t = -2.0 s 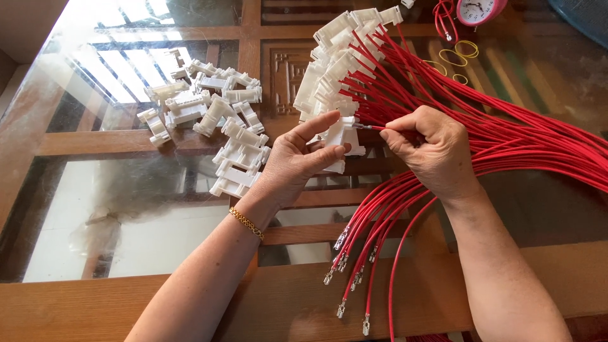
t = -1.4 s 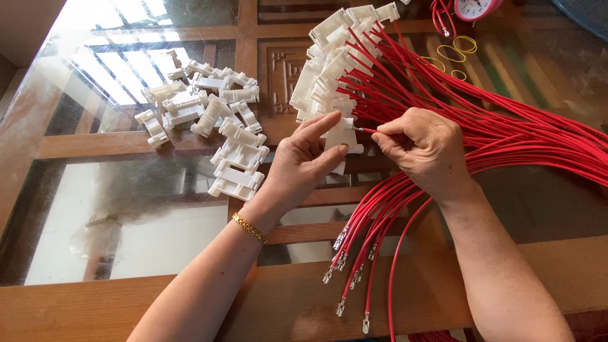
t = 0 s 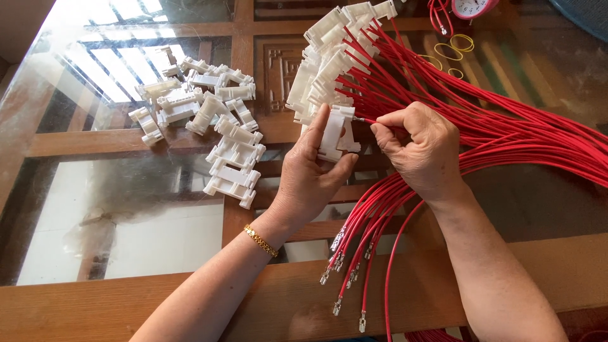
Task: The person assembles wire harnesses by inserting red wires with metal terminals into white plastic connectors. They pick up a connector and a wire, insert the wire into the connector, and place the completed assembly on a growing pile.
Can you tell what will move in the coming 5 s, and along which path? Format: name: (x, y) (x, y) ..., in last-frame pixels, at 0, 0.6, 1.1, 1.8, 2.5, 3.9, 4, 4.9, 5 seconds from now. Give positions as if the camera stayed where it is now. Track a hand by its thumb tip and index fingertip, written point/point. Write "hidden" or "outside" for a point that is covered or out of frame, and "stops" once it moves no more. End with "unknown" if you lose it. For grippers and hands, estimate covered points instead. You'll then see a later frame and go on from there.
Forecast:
white plastic connector: (335, 132) (341, 134) (347, 140) (344, 134) (341, 134) (349, 46) stops
white plastic connector: (237, 132) (237, 132) (237, 132) (237, 132) (237, 132) (227, 135) (213, 126) (291, 153) (289, 151)
red wire with metal terminal: hidden hidden hidden hidden hidden (360, 215) (355, 221) (328, 152) (332, 142)
left hand: (350, 161)/(322, 108) (358, 162)/(327, 100) (364, 168)/(335, 108) (345, 145)/(336, 102) (344, 151)/(335, 112) (219, 143)/(219, 129) (219, 134)/(211, 118) (278, 153)/(297, 137) (278, 153)/(296, 135)
right hand: (374, 123)/(379, 120) (375, 126)/(378, 121) (371, 125)/(373, 125) (361, 126)/(362, 122) (358, 128)/(359, 125) (367, 213)/(365, 209) (363, 223)/(355, 214) (334, 153)/(332, 150) (343, 142)/(340, 136)

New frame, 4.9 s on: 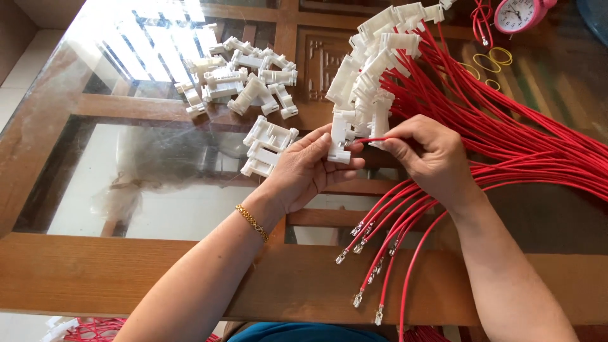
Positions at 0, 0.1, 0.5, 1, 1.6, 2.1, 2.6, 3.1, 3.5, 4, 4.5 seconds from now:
white plastic connector: (341, 136) (339, 135) (341, 143) (342, 142) (344, 142) (343, 141) (354, 84) (361, 107) (365, 110) stops
red wire with metal terminal: (376, 140) (382, 131) (391, 128) (393, 130) (392, 134) (390, 137) (404, 77) (398, 100) stops
left hand: (326, 135)/(345, 123) (325, 135)/(343, 121) (331, 146)/(340, 120) (330, 146)/(339, 118) (333, 146)/(339, 114) (340, 149)/(339, 116) (350, 93)/(347, 56) (357, 118)/(358, 79) (359, 121)/(360, 85) (361, 120)/(361, 83) (365, 122)/(362, 82)
right hand: (382, 141)/(380, 138) (392, 132)/(390, 126) (402, 132)/(406, 123) (406, 131)/(407, 127) (404, 137)/(406, 141) (399, 139)/(399, 139) (412, 80)/(414, 76) (407, 99)/(408, 99) (407, 99)/(409, 100) (405, 101)/(407, 99) (406, 99)/(405, 96)

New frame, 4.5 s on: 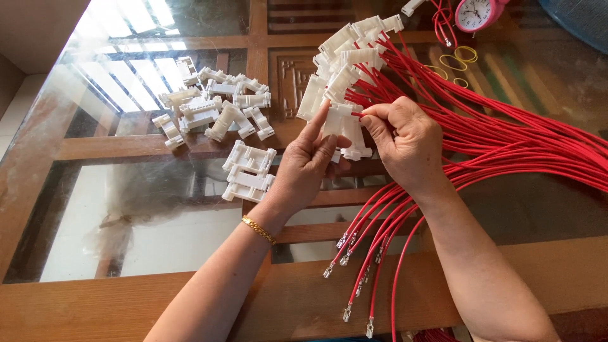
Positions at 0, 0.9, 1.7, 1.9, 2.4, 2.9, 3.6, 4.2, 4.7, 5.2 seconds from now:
white plastic connector: (250, 158) (260, 162) (264, 157) (257, 140) (344, 144) (345, 135) (339, 151) (337, 142) (346, 150) (323, 130)
red wire with metal terminal: hidden (366, 206) (354, 193) (371, 155) (376, 142) (383, 148) (376, 144) (384, 136) (373, 140) (366, 140)
left hand: (332, 138)/(324, 101) (262, 153)/(250, 150) (276, 166)/(266, 152) (274, 149)/(264, 134) (354, 161)/(348, 135) (323, 123)/(314, 98) (323, 139)/(329, 122) (319, 139)/(322, 121) (334, 150)/(335, 145) (317, 140)/(314, 118)
right hand: (364, 114)/(364, 111) (374, 204)/(364, 202) (366, 189)/(367, 184) (376, 163)/(372, 154) (361, 147)/(368, 126) (366, 148)/(363, 146) (371, 148)/(371, 143) (379, 144)/(382, 138) (368, 146)/(371, 142) (368, 142)/(370, 140)

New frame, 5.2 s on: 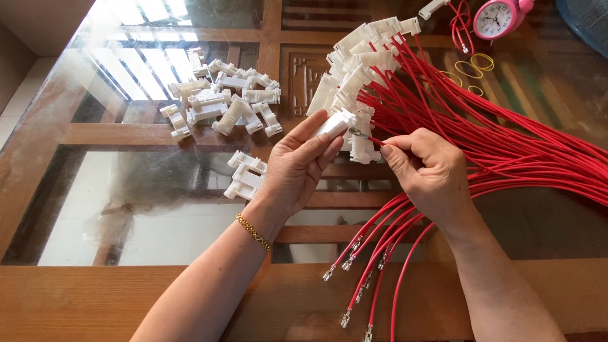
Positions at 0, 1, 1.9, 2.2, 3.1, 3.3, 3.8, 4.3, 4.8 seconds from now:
white plastic connector: (333, 128) (338, 135) (356, 151) (356, 152) (408, 16) (383, 28) hidden hidden hidden
red wire with metal terminal: (377, 142) (383, 140) (386, 140) (385, 141) (432, 38) (405, 57) hidden hidden hidden
white plastic connector: (241, 191) (241, 191) (241, 191) (241, 191) (241, 191) (241, 191) (252, 201) (248, 202) (247, 189)
red wire with metal terminal: hidden hidden hidden hidden hidden hidden (357, 235) (356, 222) (343, 151)
left hand: (327, 138)/(324, 116) (346, 150)/(335, 110) (364, 171)/(356, 127) (366, 172)/(356, 128) (233, 138)/(241, 113) (237, 167)/(247, 147) (278, 208)/(275, 175) (249, 218)/(259, 199) (260, 193)/(256, 187)
right hand: (379, 144)/(381, 142) (392, 137)/(391, 139) (388, 141)/(394, 139) (388, 141)/(392, 140) (431, 42)/(437, 40) (402, 66)/(413, 63) (374, 228)/(367, 220) (375, 213)/(366, 208) (352, 151)/(348, 147)

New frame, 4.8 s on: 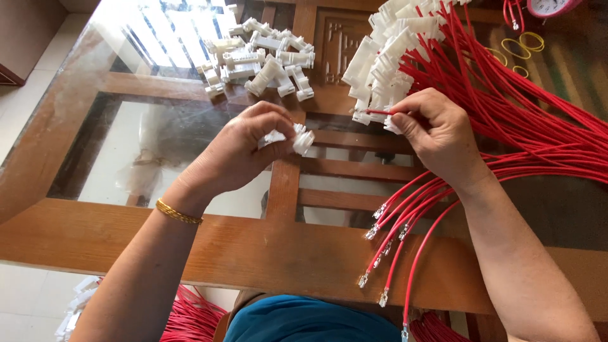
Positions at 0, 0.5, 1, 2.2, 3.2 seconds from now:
white plastic connector: (288, 139) (365, 100) (374, 148) (367, 127) (369, 122)
red wire with metal terminal: (383, 112) (440, 85) (392, 121) (420, 104) (416, 113)
left hand: (296, 147)/(293, 141) (360, 83)/(373, 62) (384, 128)/(390, 119) (364, 109)/(373, 91) (373, 109)/(373, 88)
right hand: (392, 113)/(389, 109) (450, 93)/(448, 82) (393, 126)/(390, 121) (427, 104)/(432, 100) (431, 115)/(425, 125)

